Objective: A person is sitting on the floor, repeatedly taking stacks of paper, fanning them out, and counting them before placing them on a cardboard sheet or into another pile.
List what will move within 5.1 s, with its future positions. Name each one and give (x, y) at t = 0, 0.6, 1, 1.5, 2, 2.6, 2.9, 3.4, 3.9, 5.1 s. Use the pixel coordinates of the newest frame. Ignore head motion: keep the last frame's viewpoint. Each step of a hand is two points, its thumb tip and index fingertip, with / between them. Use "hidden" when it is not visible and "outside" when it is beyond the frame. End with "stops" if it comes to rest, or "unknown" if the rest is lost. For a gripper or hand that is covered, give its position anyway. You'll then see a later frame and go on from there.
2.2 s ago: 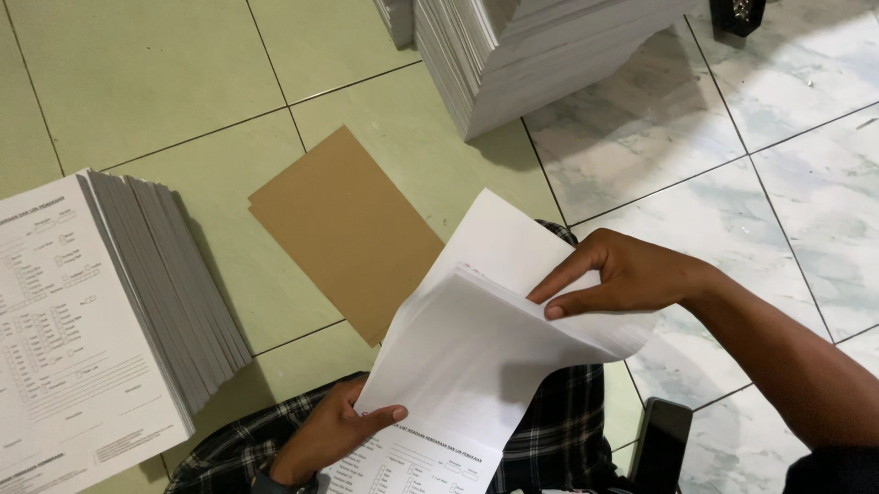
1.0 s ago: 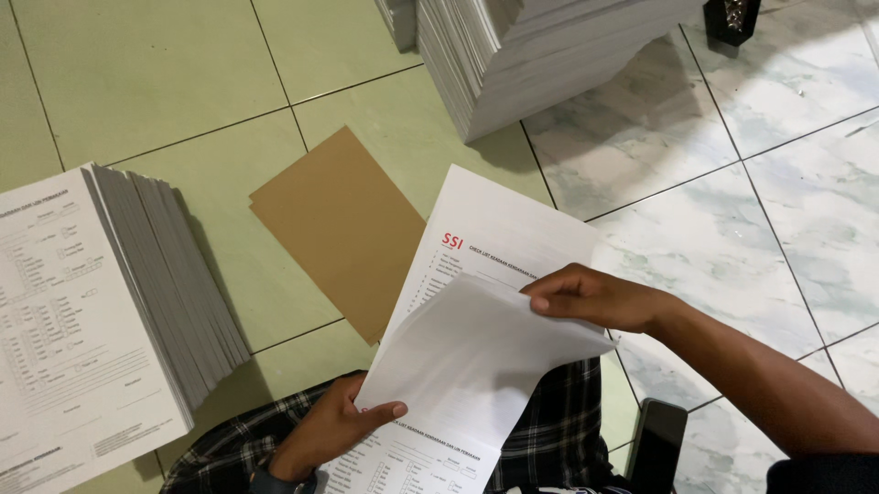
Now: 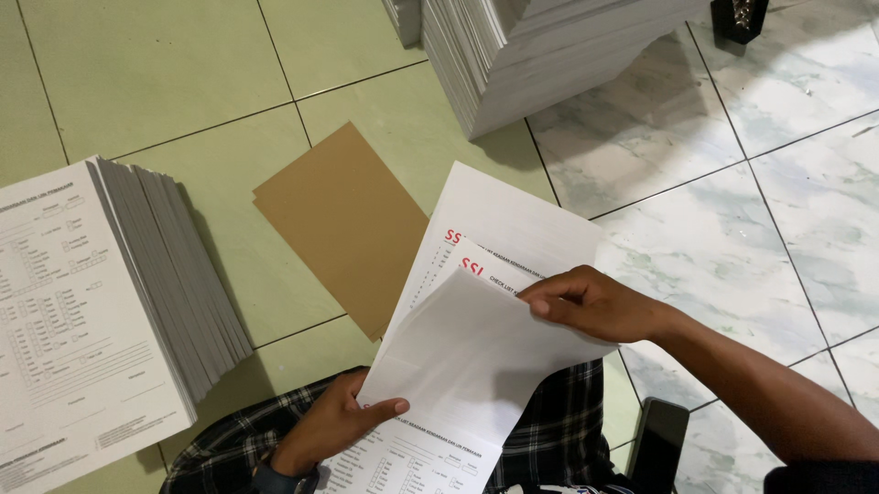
right hand: (534, 311)/(555, 317) (536, 312)/(512, 309) (529, 303)/(537, 308) (533, 316)/(515, 320) (530, 321)/(508, 316) (528, 316)/(500, 289) (530, 328)/(504, 314) (528, 326)/(506, 320) stops

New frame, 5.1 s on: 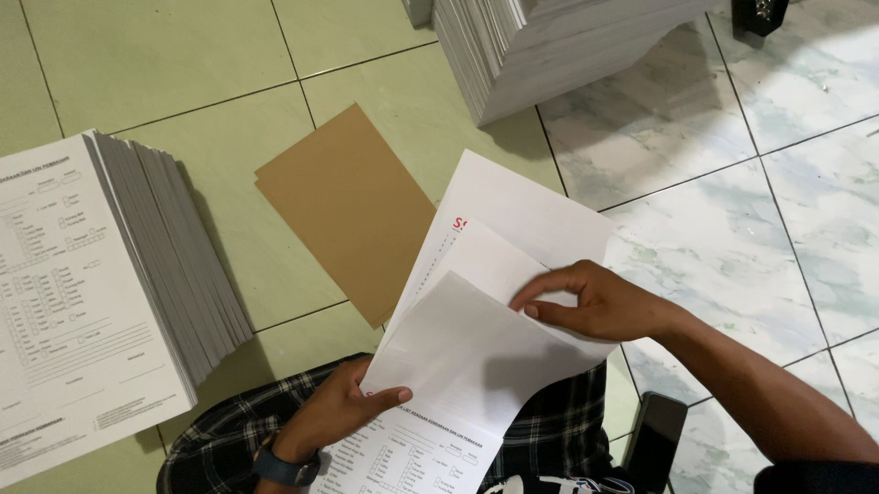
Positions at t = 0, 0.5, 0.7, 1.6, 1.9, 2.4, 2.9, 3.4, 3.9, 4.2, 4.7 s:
right hand: (530, 318)/(510, 313) (530, 324)/(508, 308) (528, 334)/(513, 325) (525, 332)/(512, 323) (523, 338)/(510, 328) (518, 335)/(510, 303) (511, 348)/(495, 348) (509, 331)/(490, 313) (508, 333)/(529, 354) (512, 335)/(496, 337) (509, 344)/(493, 330)

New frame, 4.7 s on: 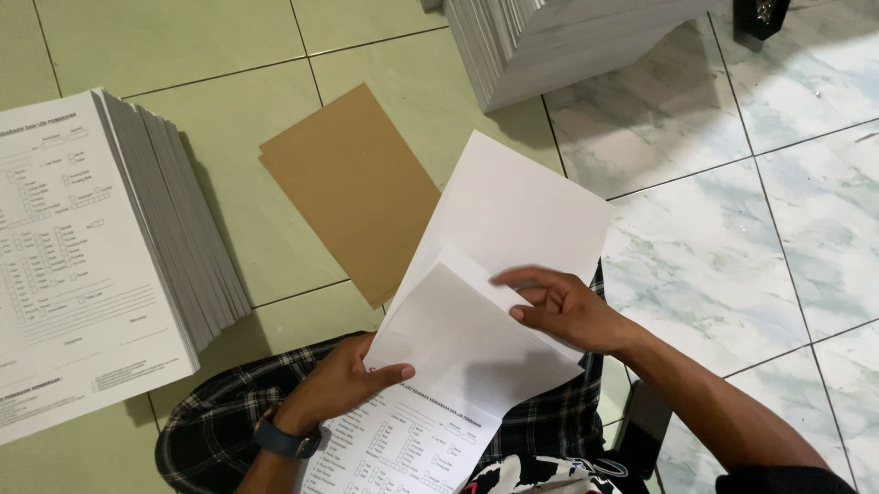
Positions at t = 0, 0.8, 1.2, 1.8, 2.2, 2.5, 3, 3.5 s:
left hand: (416, 375)/(422, 358) (414, 375)/(418, 365) (414, 377)/(417, 368) (414, 376)/(413, 373) (414, 377)/(413, 377) (414, 376)/(416, 370) (414, 377)/(420, 365) (413, 377)/(413, 370)
right hand: (515, 319)/(498, 306) (517, 326)/(501, 325) (515, 326)/(497, 307) (512, 329)/(495, 325) (509, 332)/(490, 317) (509, 343)/(491, 328) (506, 344)/(491, 335) (505, 344)/(489, 338)

